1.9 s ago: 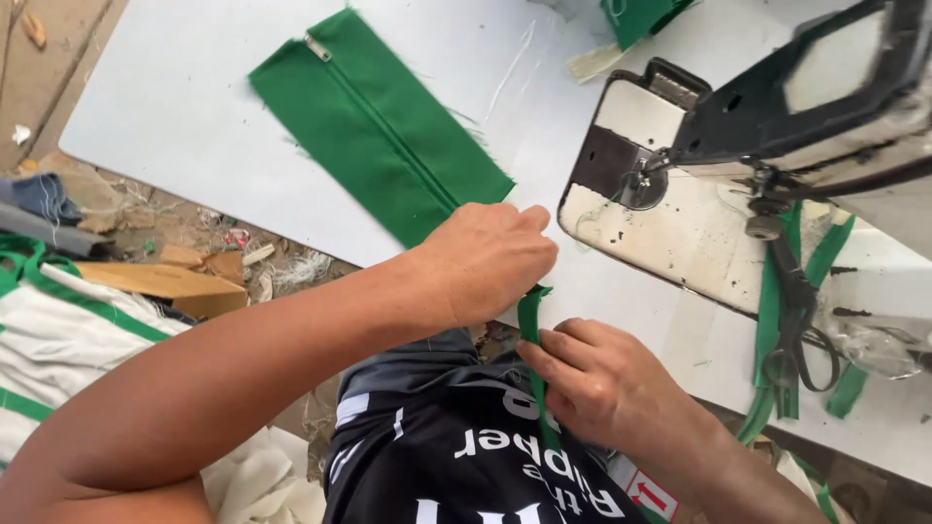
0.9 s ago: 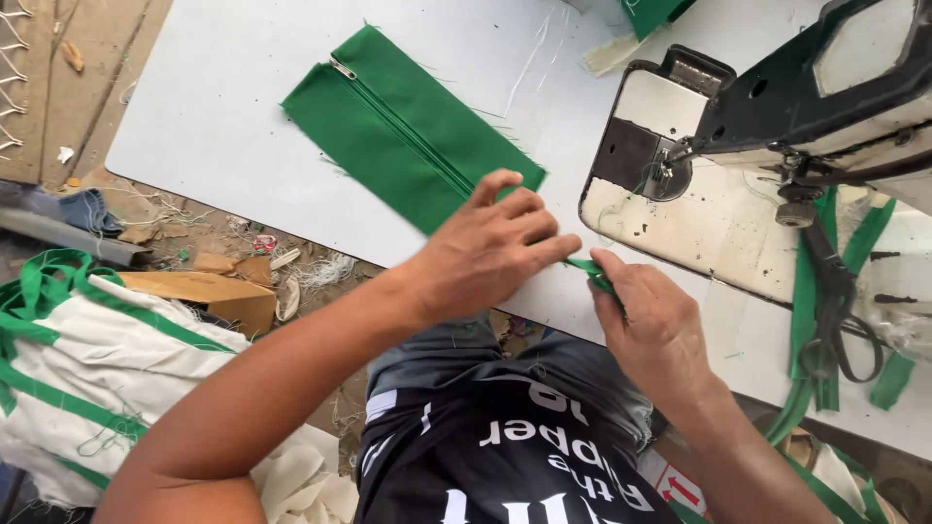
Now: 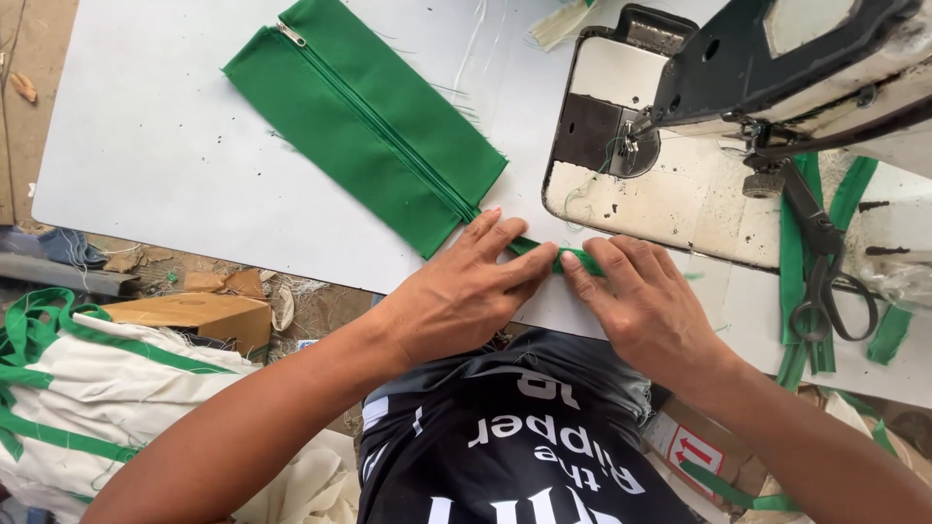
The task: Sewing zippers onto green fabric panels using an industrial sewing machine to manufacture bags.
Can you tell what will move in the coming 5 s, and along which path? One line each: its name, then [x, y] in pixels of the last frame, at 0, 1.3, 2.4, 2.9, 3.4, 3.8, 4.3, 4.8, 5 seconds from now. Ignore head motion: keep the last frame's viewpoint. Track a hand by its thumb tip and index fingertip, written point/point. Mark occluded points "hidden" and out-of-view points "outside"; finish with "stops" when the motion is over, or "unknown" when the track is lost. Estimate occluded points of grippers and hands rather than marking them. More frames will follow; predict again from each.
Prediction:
green fabric panel with zipper: [367, 124] [359, 144] [359, 156] [360, 147] [350, 154] [353, 142] [374, 153] [364, 156] [366, 157]
left hand: [519, 285]/[536, 267] [517, 293]/[550, 265] [535, 341]/[543, 268] [522, 327]/[542, 277] [540, 293]/[515, 254] [475, 250]/[486, 255] [509, 276]/[526, 264] [509, 275]/[530, 270] [500, 276]/[531, 273]
right hand: [593, 275]/[568, 258] [617, 279]/[605, 275] [571, 384]/[555, 274] [566, 380]/[550, 274] [555, 360]/[543, 275] [565, 360]/[541, 276] [593, 356]/[566, 258] [576, 346]/[539, 273] [577, 341]/[542, 276]

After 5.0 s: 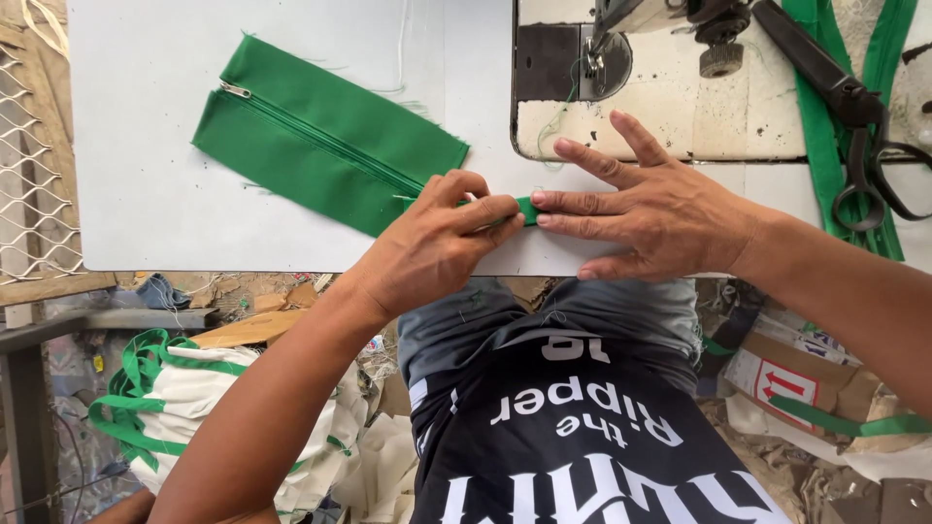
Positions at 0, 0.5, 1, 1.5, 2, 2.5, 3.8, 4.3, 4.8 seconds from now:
green fabric panel with zipper: [331, 140] [360, 138] [321, 142] [320, 147] [303, 139] [297, 134] [323, 149] [341, 159] [269, 122]
black scissors: [853, 105] [853, 105] [858, 107] [857, 142] [611, 294] [599, 295] [574, 254] [603, 271] [660, 296]
left hand: [491, 226]/[520, 217] [508, 235]/[538, 214] [475, 210]/[508, 184] [473, 205]/[510, 188] [474, 199]/[497, 184] [473, 204]/[495, 184] [467, 186]/[479, 189] [461, 185]/[473, 188] [390, 141]/[398, 128]
right hand: [584, 276]/[535, 218] [577, 271]/[546, 214] [834, 190]/[840, 141] [830, 209]/[852, 166] [641, 375]/[635, 345] [628, 375]/[625, 345] [624, 348]/[632, 317] [643, 377]/[654, 347] [674, 397]/[682, 361]

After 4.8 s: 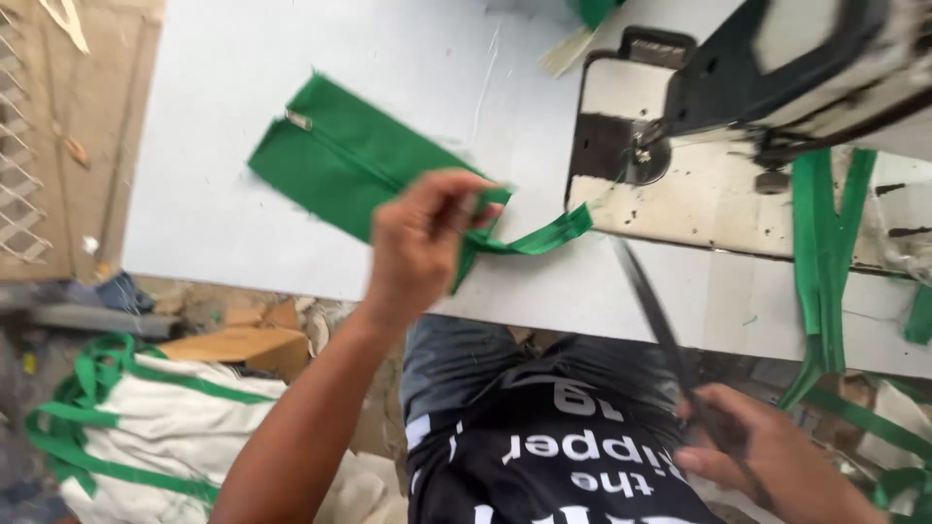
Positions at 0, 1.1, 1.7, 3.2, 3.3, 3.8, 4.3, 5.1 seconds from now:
green fabric panel with zipper: [371, 167] [504, 74] [494, 119] [499, 136] [498, 138] [495, 135] [492, 122] [493, 118]
black scissors: [679, 364] [850, 248] stops
short green zipper piece: [488, 198] outside hidden hidden hidden hidden hidden hidden
left hand: [474, 199]/[486, 191] [568, 305]/[600, 242] [539, 310]/[549, 276] [544, 285]/[545, 275] [544, 284]/[543, 274] [544, 279]/[542, 269] [547, 275]/[534, 282] [541, 285]/[530, 284]
right hand: [676, 458]/[681, 424] [716, 298]/[743, 250] [574, 299]/[572, 297] [557, 280]/[549, 266] [556, 279]/[549, 266] [556, 275]/[549, 269] [555, 275]/[556, 270] [560, 275]/[562, 275]

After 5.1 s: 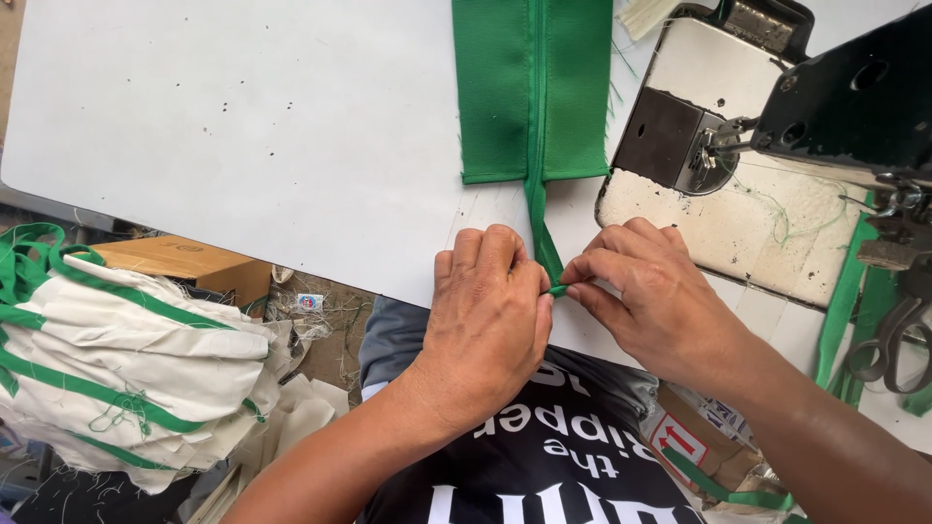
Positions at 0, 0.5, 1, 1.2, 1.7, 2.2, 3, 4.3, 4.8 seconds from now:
green fabric panel with zipper: [533, 73] [534, 79] [541, 83] [542, 80] [532, 91] [532, 97] [529, 112] [525, 87] [524, 89]
left hand: [546, 300]/[534, 296] [546, 294]/[531, 295] [539, 294]/[521, 308] [540, 287]/[528, 308] [541, 289]/[527, 315] [538, 290]/[526, 314] [545, 327]/[569, 300] [571, 318]/[570, 312] [564, 322]/[553, 315]
right hand: [570, 290]/[572, 289] [566, 290]/[572, 287] [569, 291]/[578, 294] [573, 293]/[581, 294] [569, 292]/[578, 291] [570, 287]/[576, 290] [574, 379]/[592, 321] [549, 404]/[582, 320] [549, 408]/[592, 318]

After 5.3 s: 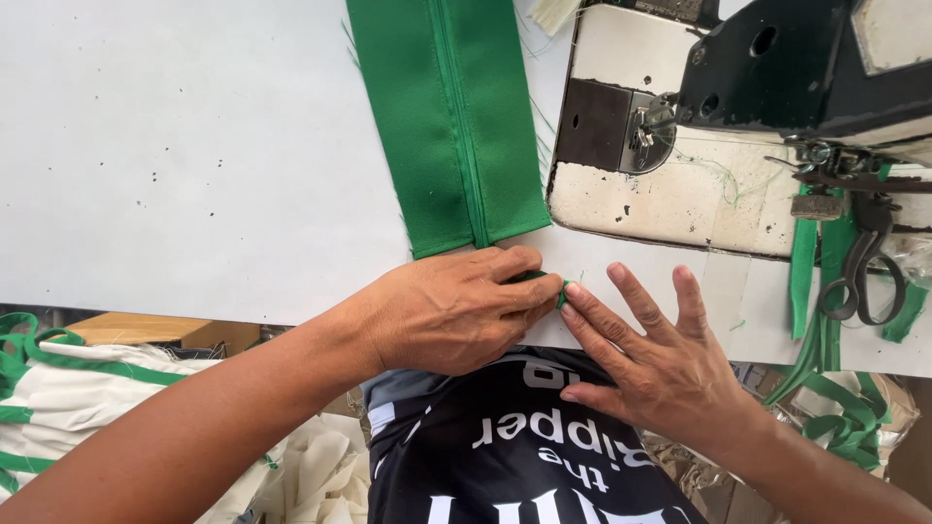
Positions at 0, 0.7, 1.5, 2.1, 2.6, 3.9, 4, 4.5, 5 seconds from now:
green fabric panel with zipper: [451, 109] [446, 93] [417, 60] [450, 19] [442, 21] [446, 1] [438, 1] stops
left hand: [530, 316]/[531, 304] [528, 315]/[554, 300] [578, 298]/[593, 212] [607, 265]/[640, 179] [601, 261]/[623, 179] [601, 258]/[625, 179] [604, 255]/[630, 175] [604, 251]/[639, 158] [604, 251]/[637, 159]
right hand: [555, 394]/[561, 309] [580, 382]/[570, 306] [687, 201]/[708, 172] [623, 263]/[641, 184] [624, 263]/[638, 181] [626, 252]/[635, 183] [621, 254]/[634, 177] [630, 237]/[643, 162] [624, 236]/[640, 159]

